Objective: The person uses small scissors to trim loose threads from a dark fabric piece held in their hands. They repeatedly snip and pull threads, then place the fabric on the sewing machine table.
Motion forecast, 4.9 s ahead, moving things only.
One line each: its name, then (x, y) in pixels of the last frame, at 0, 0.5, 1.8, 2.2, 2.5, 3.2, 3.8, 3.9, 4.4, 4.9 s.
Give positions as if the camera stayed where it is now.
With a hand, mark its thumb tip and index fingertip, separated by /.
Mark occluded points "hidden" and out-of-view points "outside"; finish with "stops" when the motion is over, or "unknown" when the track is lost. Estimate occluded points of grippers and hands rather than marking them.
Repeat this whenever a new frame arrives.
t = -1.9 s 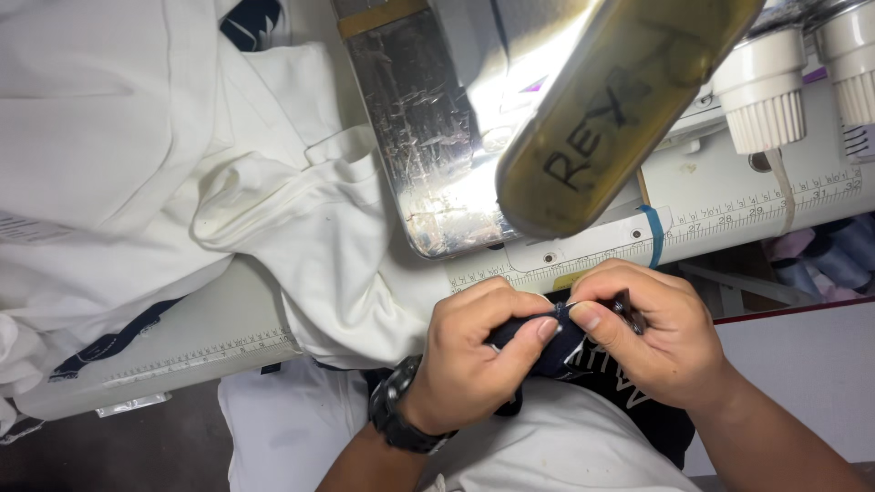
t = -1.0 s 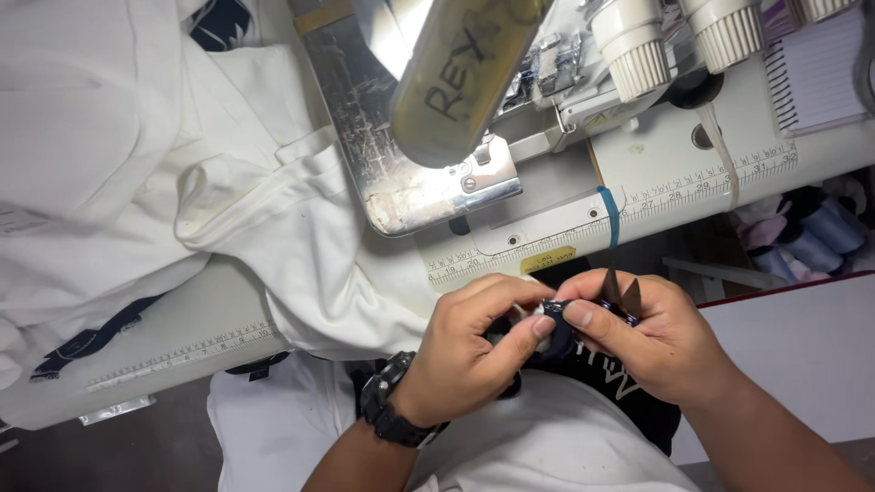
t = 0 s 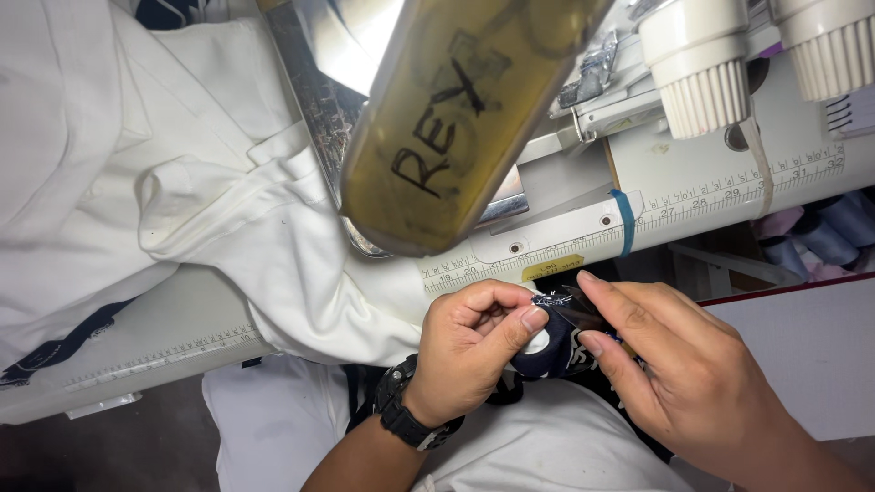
small thread snips: (591, 313) (587, 312) (640, 344) (599, 334) (611, 312) (610, 328) (601, 343) (602, 345) (603, 348) (638, 323)
navy and white fabric piece: (547, 339) (545, 339) (554, 338) (545, 333) (547, 337) (535, 348) (536, 349) (537, 351) (535, 361) (530, 352)
left hand: (539, 315)/(534, 309) (534, 314)/(532, 310) (544, 328)/(541, 330) (558, 340)/(545, 328) (560, 335)/(560, 313) (539, 323)/(546, 330) (545, 345)/(555, 346) (544, 348)/(554, 348) (538, 348)/(548, 349) (537, 334)/(536, 340)
right hand: (589, 338)/(585, 280) (589, 335)/(587, 281) (574, 335)/(584, 332) (573, 325)/(576, 337) (578, 299)/(588, 322) (596, 359)/(584, 306) (579, 357)/(569, 317) (576, 362)/(566, 324) (566, 364)/(557, 335) (561, 336)/(571, 323)

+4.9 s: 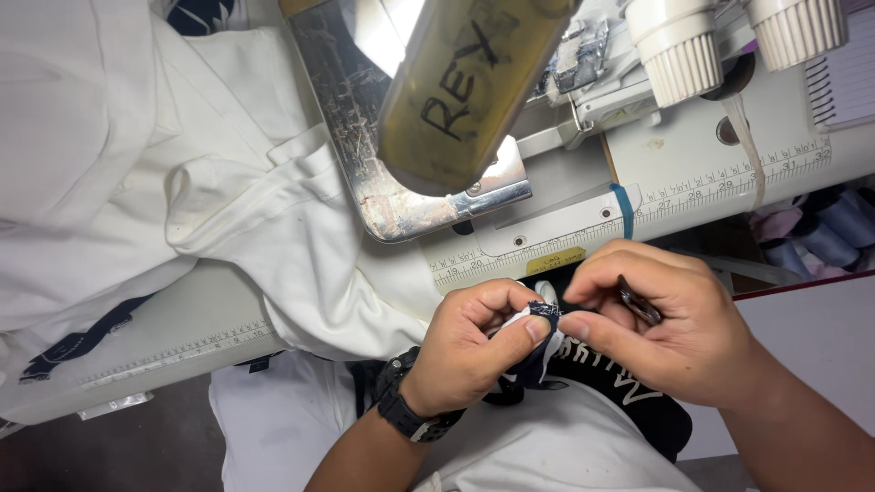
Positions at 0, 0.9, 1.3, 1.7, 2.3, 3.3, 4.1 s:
small thread snips: (638, 303) (560, 309) (609, 270) (578, 307) (576, 307) (576, 311) (581, 312)
left hand: (542, 320)/(541, 325) (541, 311)/(537, 322) (537, 310)/(540, 306) (537, 308)/(534, 308) (538, 308)/(537, 306) (522, 304)/(529, 308) (523, 303)/(531, 299)
right hand: (565, 319)/(574, 306) (558, 312)/(559, 298) (571, 295)/(585, 235) (576, 326)/(570, 270) (576, 323)/(566, 270) (555, 316)/(558, 269) (556, 313)/(562, 271)

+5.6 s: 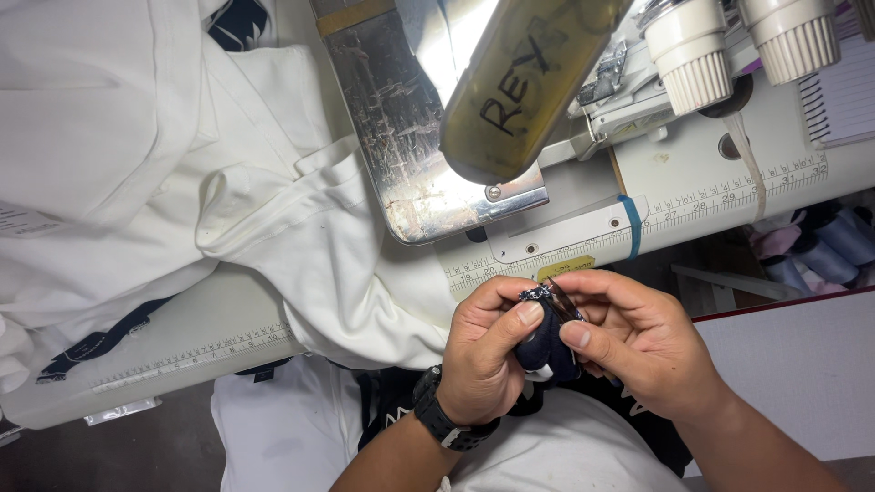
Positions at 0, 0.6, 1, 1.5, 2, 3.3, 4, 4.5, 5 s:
small thread snips: (571, 313) (581, 329) (579, 321) (580, 307) (647, 289) (599, 326) (612, 321) (616, 320) (575, 318)
left hand: (534, 309)/(539, 301) (539, 305)/(542, 295) (547, 310)/(552, 297) (549, 311)/(557, 305) (552, 305)/(554, 296) (544, 316)/(553, 306) (546, 318)/(552, 310) (553, 312)/(550, 307) (553, 333)/(556, 315)
right hand: (572, 332)/(556, 285) (579, 323)/(560, 287) (582, 325)/(573, 282) (576, 330)/(575, 285) (664, 297)/(638, 248) (584, 342)/(582, 289) (575, 334)/(576, 288) (574, 311)/(570, 308) (573, 322)/(572, 314)

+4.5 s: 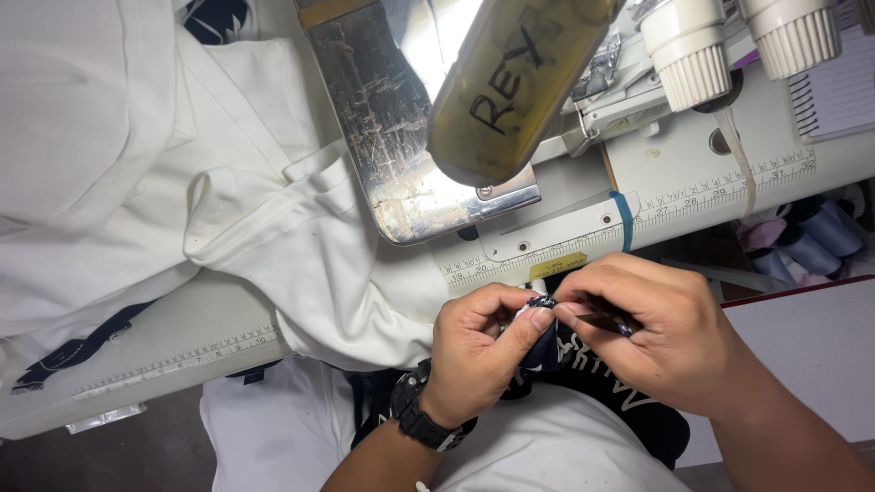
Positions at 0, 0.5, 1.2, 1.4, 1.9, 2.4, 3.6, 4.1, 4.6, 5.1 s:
small thread snips: (608, 320) (567, 317) (615, 263) (599, 297) (586, 310) (569, 297) (597, 303) (584, 315) (596, 301) (609, 324)
navy and white fabric piece: (540, 335) (521, 330) (528, 328) (531, 327) (533, 327) (535, 332) (534, 321) (537, 312) (544, 336) (549, 320)
left hand: (545, 313)/(542, 307) (545, 333)/(547, 315) (536, 298)/(541, 298) (534, 298)/(543, 289) (536, 303)/(544, 292) (526, 297)/(535, 294) (515, 301)/(500, 280) (526, 309)/(522, 314) (538, 320)/(541, 336) (541, 316)/(538, 331)
right hand: (566, 311)/(562, 308) (564, 321)/(564, 313) (577, 292)/(587, 226) (581, 316)/(570, 264) (572, 319)/(569, 271) (555, 314)/(551, 269) (547, 307)/(556, 307) (547, 311)/(549, 319) (564, 316)/(566, 330) (561, 321)/(569, 334)

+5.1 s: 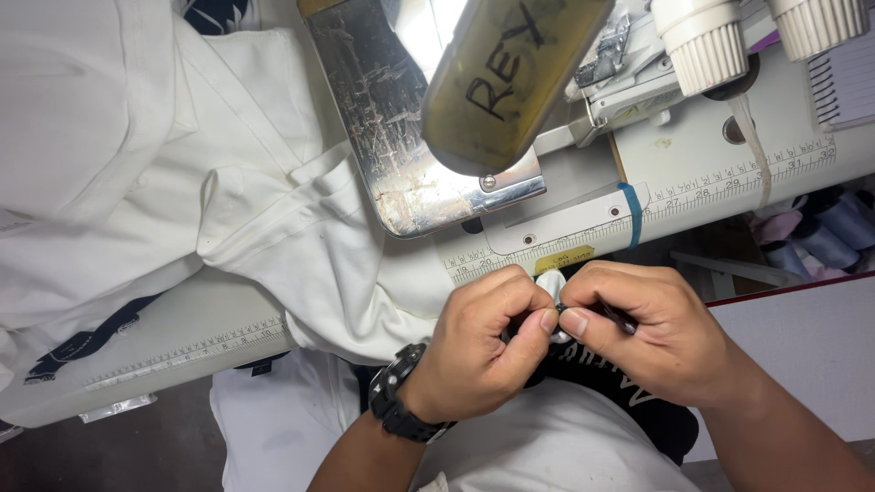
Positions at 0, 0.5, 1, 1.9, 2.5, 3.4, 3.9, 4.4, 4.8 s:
small thread snips: (617, 318) (629, 306) (646, 316) (647, 292) (641, 296) (623, 352) (631, 363) (624, 369) (632, 367)
navy and white fabric piece: (555, 314) (561, 329) (569, 295) (573, 325) (571, 328) (577, 313) stops
left hand: (546, 310)/(543, 325) (549, 317)/(554, 330) (572, 313)/(562, 307) (566, 305)/(573, 315) (566, 314)/(568, 322) (577, 313)/(584, 321) (575, 322)/(576, 317) stops
right hand: (567, 315)/(575, 328) (579, 316)/(569, 325) (586, 303)/(589, 295) (598, 305)/(591, 308) (596, 312)/(589, 317) (626, 347)/(597, 351) (631, 337)/(600, 349) (617, 341)/(593, 357) (629, 334)/(600, 352)

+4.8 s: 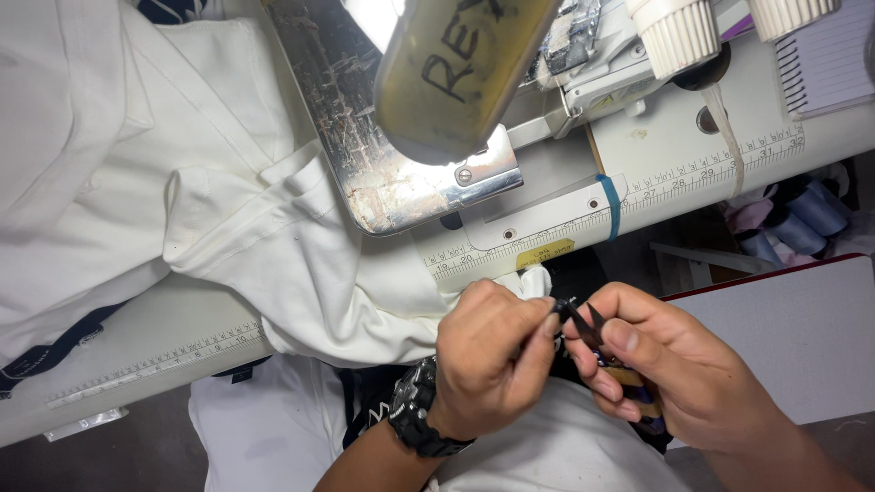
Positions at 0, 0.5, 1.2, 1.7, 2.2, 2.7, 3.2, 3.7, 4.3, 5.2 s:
small thread snips: (612, 358) (613, 299) (623, 311) (610, 296) (612, 286) (625, 312) (618, 291) (578, 253) (569, 254) (561, 283)
navy and white fabric piece: (558, 309) (555, 317) (550, 328) (548, 325) (545, 325) (552, 312) (550, 295) (508, 295) (513, 306) (513, 308)
left hand: (551, 319)/(554, 312) (541, 312)/(546, 320) (548, 328)/(547, 323) (541, 320)/(543, 331) (546, 323)/(549, 327) (543, 317)/(530, 312) (547, 306)/(541, 272) (523, 274)/(521, 259) (515, 273)/(526, 276) (514, 274)/(521, 267)
right hand: (609, 325)/(581, 344) (573, 308)/(577, 322) (565, 332)/(577, 330) (564, 321)/(575, 328) (567, 305)/(568, 307) (564, 328)/(575, 317) (580, 294)/(565, 290) (534, 259)/(536, 268) (536, 242)/(532, 277) (548, 292)/(545, 251)

